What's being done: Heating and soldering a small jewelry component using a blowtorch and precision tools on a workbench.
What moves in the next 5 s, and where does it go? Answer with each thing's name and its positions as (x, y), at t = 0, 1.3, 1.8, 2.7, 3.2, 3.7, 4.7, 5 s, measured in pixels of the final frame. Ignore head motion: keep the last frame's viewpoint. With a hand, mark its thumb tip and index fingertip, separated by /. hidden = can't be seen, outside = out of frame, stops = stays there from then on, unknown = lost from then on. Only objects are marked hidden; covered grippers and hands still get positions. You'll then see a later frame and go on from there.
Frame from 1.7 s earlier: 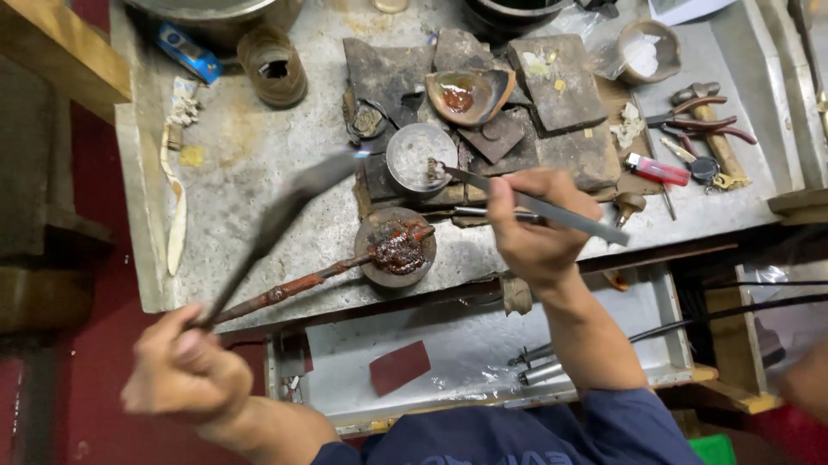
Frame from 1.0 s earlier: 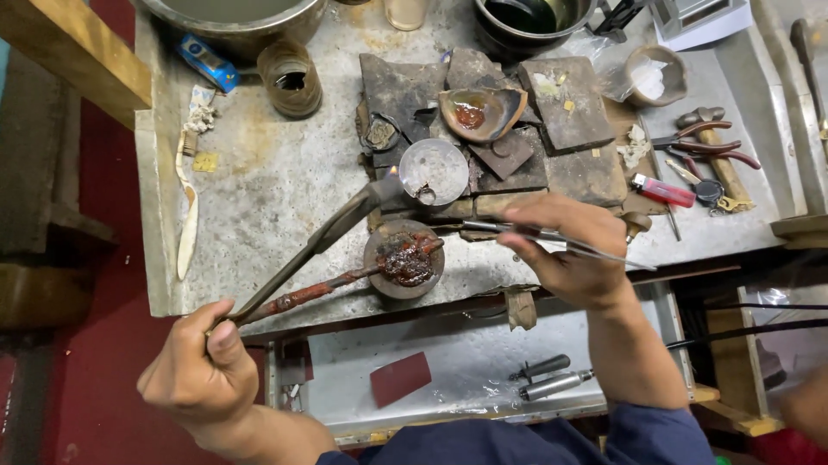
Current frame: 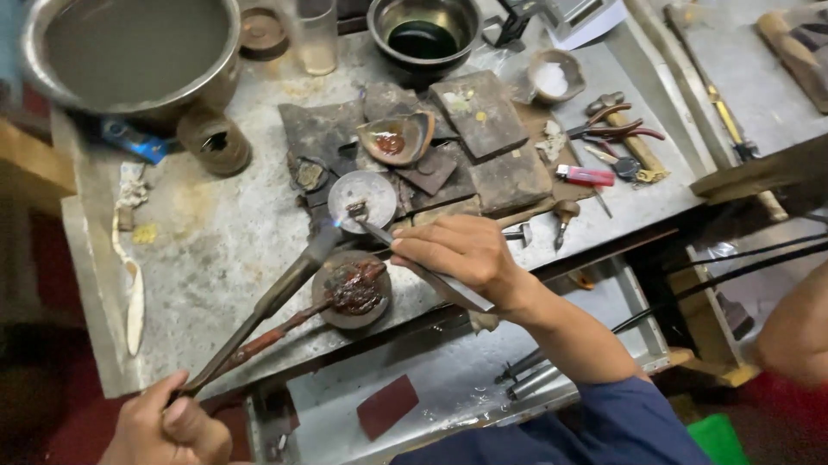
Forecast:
gas blowtorch: (259, 314) (299, 308) (295, 304) (289, 309) (302, 299) (293, 301) (288, 307) (284, 309)
long metal tweezers: (424, 265) (443, 261) (441, 260) (487, 201) (480, 208) (461, 210) (466, 233) (438, 256)
small metal ring: (357, 211) (362, 211) (361, 209) (398, 210) (397, 212) (379, 209) (367, 212) (364, 208)
left hand: (178, 408)/(177, 372) (206, 390)/(209, 360) (204, 390)/(206, 362) (195, 396)/(201, 364) (216, 384)/(217, 353) (207, 389)/(208, 359) (200, 393)/(200, 365) (194, 399)/(197, 367)
right hand: (390, 260)/(395, 249) (398, 254)/(403, 245) (398, 254)/(403, 244) (466, 196)/(467, 191) (454, 204)/(458, 198) (419, 209)/(433, 202) (428, 244)/(439, 223) (403, 254)/(416, 243)

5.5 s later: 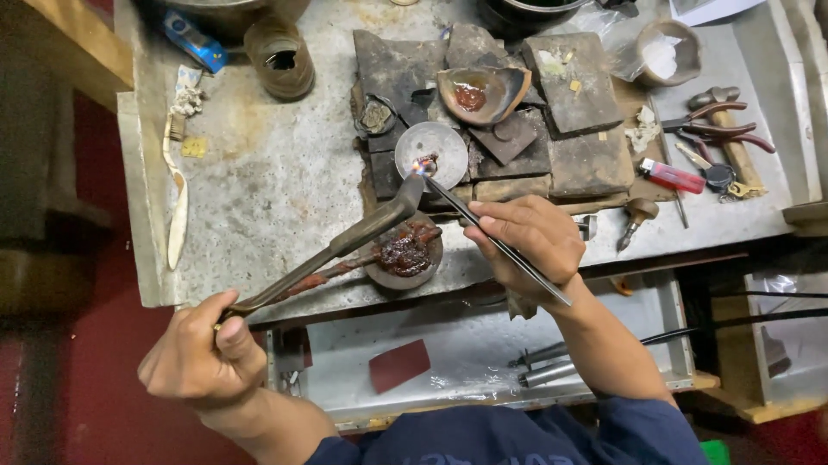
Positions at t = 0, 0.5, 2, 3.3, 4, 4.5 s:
gas blowtorch: (327, 253) (321, 256) (308, 256) (268, 255) (314, 269) (297, 266)
long metal tweezers: (498, 242) (512, 233) (527, 213) (531, 211) (478, 241) (479, 239)
small metal ring: (426, 164) (421, 169) (431, 169) (443, 155) (438, 178) (439, 181)
left hand: (228, 327)/(230, 294) (218, 329)/(223, 295) (207, 335)/(213, 301) (168, 348)/(189, 310) (207, 340)/(220, 306) (190, 339)/(209, 304)
right hand: (466, 230)/(483, 226) (481, 223)/(497, 218) (480, 206)/(496, 192) (486, 208)/(496, 200) (476, 248)/(480, 249) (475, 243)/(481, 244)

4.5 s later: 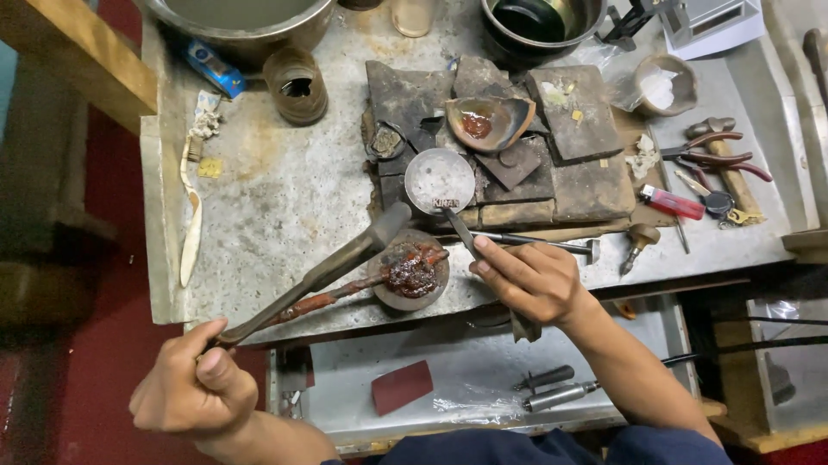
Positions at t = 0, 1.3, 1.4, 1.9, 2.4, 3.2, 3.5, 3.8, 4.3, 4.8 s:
gas blowtorch: (307, 284) (324, 251) (400, 274) (506, 333) (242, 288) (294, 266) (321, 286) (334, 280) (314, 284) (316, 283)
long metal tweezers: (484, 261) (696, 180) (706, 188) (654, 229) (688, 229) (540, 216) (504, 283) (518, 277) (490, 285) (481, 285)
small metal ring: (445, 204) (437, 178) (437, 178) (437, 178) (437, 178) (439, 182) (436, 203) (436, 200) (433, 204) (433, 208)
red lighter: (671, 203) hidden hidden (616, 250) (643, 230) (678, 205) stops
left hand: (203, 354)/(220, 320) (287, 347)/(267, 308) (329, 355)/(305, 313) (412, 358)/(410, 337) (177, 398)/(195, 339) (188, 356)/(217, 325) (204, 359)/(229, 326) (224, 351)/(240, 319) (198, 357)/(225, 328) (199, 356)/(224, 331)
right hand: (479, 265)/(485, 266) (668, 206)/(665, 185) (695, 196)/(697, 163) (648, 231)/(609, 231) (675, 194)/(698, 170) (497, 228)/(509, 209) (473, 274)/(489, 267) (474, 263)/(490, 255) (465, 277)/(480, 271) (461, 280)/(473, 276)

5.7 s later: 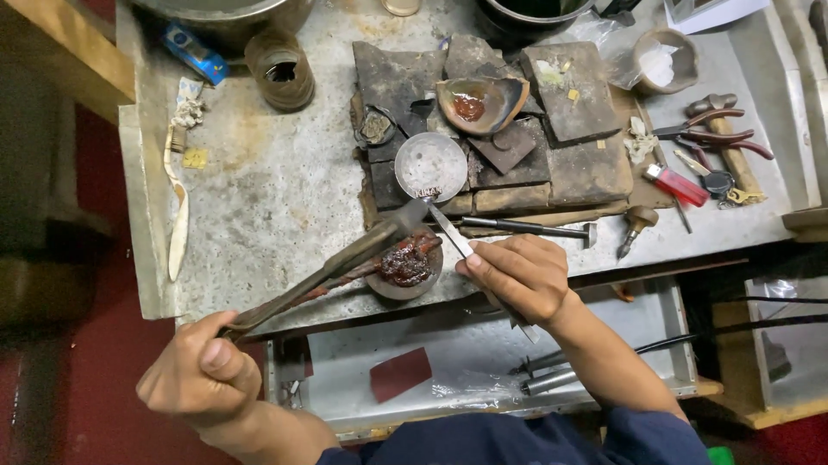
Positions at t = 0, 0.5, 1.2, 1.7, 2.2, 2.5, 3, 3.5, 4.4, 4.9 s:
gas blowtorch: (323, 274) (335, 259) (309, 267) (320, 265) (320, 267) (305, 270) (313, 264) (318, 269) (333, 252) (340, 255)
long metal tweezers: (481, 271) (497, 272) (500, 267) (506, 255) (511, 252) (507, 256) (483, 268) (490, 266) (530, 183) (531, 182)
small metal ring: (428, 192) (425, 183) (425, 187) (423, 183) (425, 187) (425, 186) (426, 191) (425, 186) (431, 178) (436, 177)
left hand: (205, 347)/(230, 314) (226, 335)/(240, 303) (197, 345)/(218, 313) (205, 342)/(221, 311) (203, 342)/(221, 312) (191, 348)/(215, 315) (199, 343)/(219, 313) (201, 343)/(223, 316) (219, 327)/(233, 301) (228, 325)/(238, 302)
right hand: (459, 265)/(469, 258) (458, 256)/(473, 250) (461, 255)/(475, 247) (464, 249)/(481, 237) (467, 247)/(484, 234) (467, 251)/(485, 240) (460, 262)/(472, 254) (466, 259)/(475, 249) (519, 171)/(526, 185) (521, 171)/(529, 185)

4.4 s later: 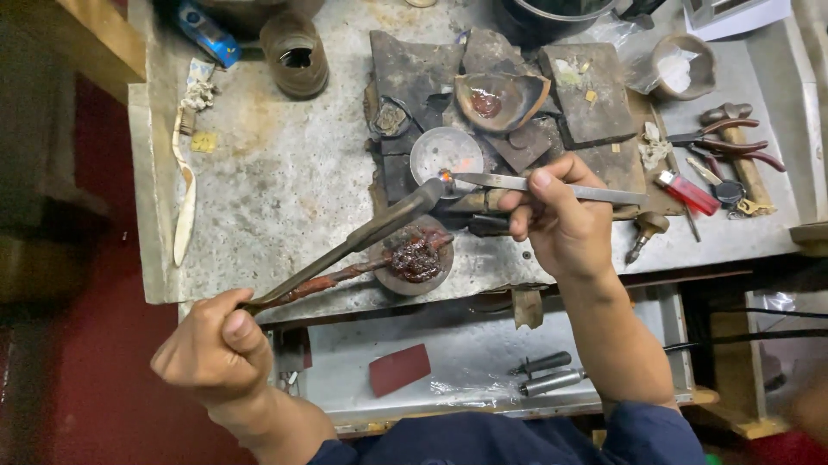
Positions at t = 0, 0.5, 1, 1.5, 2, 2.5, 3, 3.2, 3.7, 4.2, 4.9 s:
gas blowtorch: (345, 248) (353, 251) (318, 265) (307, 273) (332, 263) (320, 269) (343, 261) (350, 261) (344, 262) (344, 261) (335, 264)
long metal tweezers: (549, 187) (548, 186) (492, 271) (484, 266) (483, 265) (484, 266) (486, 266) (486, 268) (487, 267) (485, 267) (494, 266)
left hand: (230, 320)/(242, 293) (239, 318)/(248, 294) (196, 341)/(219, 309) (181, 350)/(213, 316) (211, 337)/(231, 307) (191, 344)/(220, 317) (225, 332)/(240, 304) (230, 331)/(243, 301) (221, 333)/(241, 304) (225, 333)/(241, 302) (214, 334)/(233, 303)
right hand: (537, 174)/(544, 189) (540, 175)/(546, 189) (482, 262)/(481, 242) (469, 264)/(476, 254) (467, 262)/(474, 252) (467, 263)/(474, 253) (469, 261)/(474, 251) (468, 262)/(474, 252) (467, 261)/(474, 252) (468, 261)/(473, 251) (472, 260)/(481, 249)

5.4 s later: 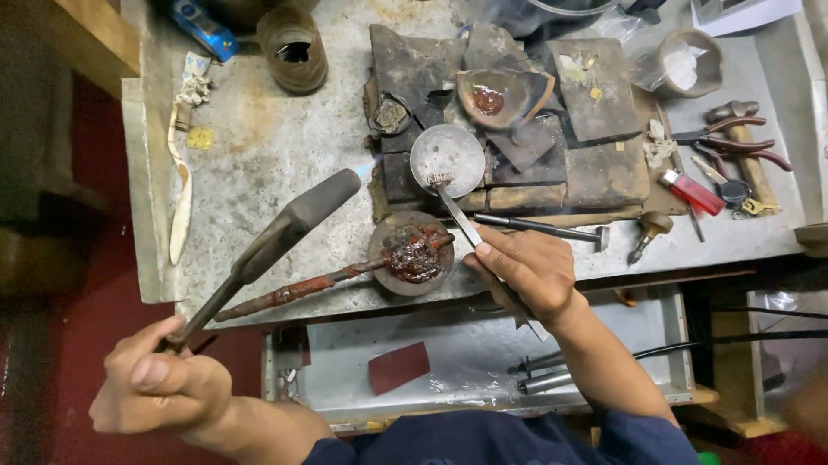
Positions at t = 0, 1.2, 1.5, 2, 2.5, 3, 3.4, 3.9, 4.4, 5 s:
gas blowtorch: (246, 271) (323, 261) (333, 256) (328, 254) (219, 255) (217, 257) (221, 254) (196, 251) outside outside
long metal tweezers: (492, 262) (481, 263) (480, 262) (482, 262) (482, 261) (481, 260) (480, 261) (483, 263) (506, 322) (511, 346)
small metal ring: (439, 180) (439, 184) (437, 183) (441, 183) (438, 181) (437, 180) (436, 181) (439, 180) (462, 228) (471, 249)
left hand: (130, 369)/(173, 321) (196, 332)/(224, 304) (209, 327)/(235, 297) (202, 330)/(228, 300) (118, 366)/(166, 325) (113, 367)/(163, 323) (113, 364)/(163, 320) (112, 367)/(154, 315) (26, 150)/(13, 94) (124, 276)/(119, 267)
right hand: (471, 258)/(481, 247) (467, 259)/(474, 249) (468, 258)/(473, 250) (466, 257)/(474, 248) (466, 258)/(472, 248) (465, 257)/(472, 248) (464, 257)/(471, 249) (465, 260)/(474, 250) (486, 308)/(499, 311) (485, 332)/(505, 340)

